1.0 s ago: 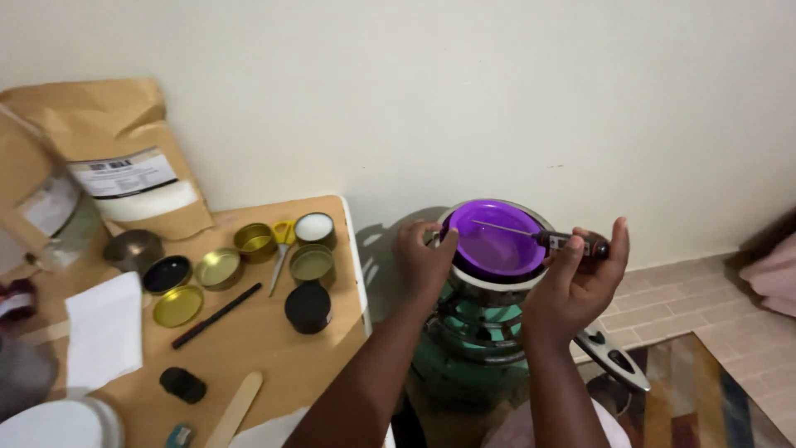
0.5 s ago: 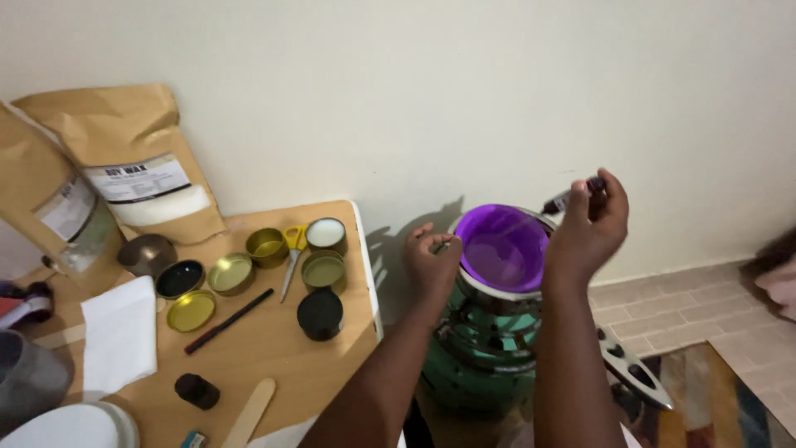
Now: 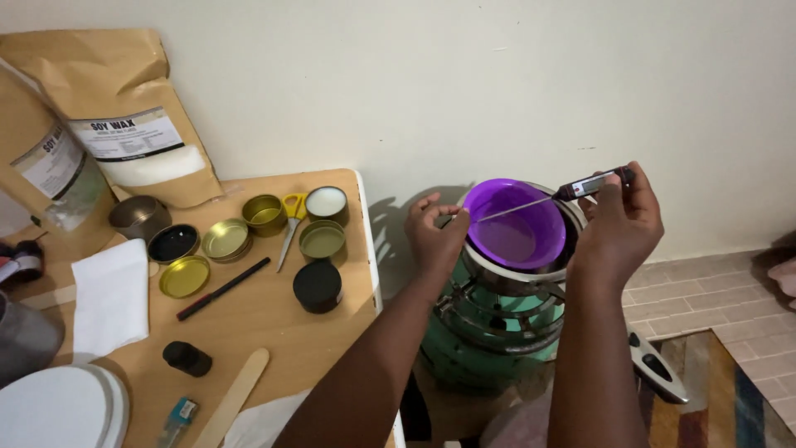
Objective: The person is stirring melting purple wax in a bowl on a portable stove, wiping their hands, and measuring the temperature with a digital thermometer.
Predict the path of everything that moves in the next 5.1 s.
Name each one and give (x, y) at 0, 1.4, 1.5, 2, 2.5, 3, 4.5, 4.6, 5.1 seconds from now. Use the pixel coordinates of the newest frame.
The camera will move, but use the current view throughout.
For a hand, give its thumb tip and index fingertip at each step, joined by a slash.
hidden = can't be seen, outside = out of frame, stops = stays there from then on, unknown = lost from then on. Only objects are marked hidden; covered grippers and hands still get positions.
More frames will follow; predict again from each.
black digital probe thermometer: (587, 187) (576, 198) (576, 197) (573, 200) (575, 199) stops
right hand: (615, 181)/(627, 166) (600, 191)/(612, 171) (598, 191)/(610, 172) (594, 193)/(606, 175) (595, 192)/(608, 174) (597, 192)/(610, 173) stops

